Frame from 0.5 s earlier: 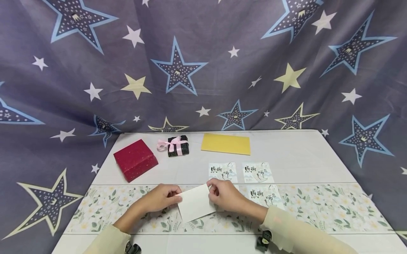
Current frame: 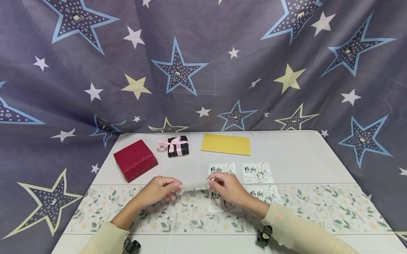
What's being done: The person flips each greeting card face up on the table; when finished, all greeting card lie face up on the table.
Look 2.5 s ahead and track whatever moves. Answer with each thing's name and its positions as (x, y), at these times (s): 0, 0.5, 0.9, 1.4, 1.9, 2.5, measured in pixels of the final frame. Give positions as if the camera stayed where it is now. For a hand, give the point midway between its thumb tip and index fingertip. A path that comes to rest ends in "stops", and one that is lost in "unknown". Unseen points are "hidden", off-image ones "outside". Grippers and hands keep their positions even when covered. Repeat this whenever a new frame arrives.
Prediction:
white greeting card with calligraphy: (195, 186) (194, 177) (192, 177) (190, 181) stops
left hand: (177, 185) (180, 181) (179, 177) (178, 179) stops
right hand: (204, 182) (201, 177) (198, 173) (195, 176) stops

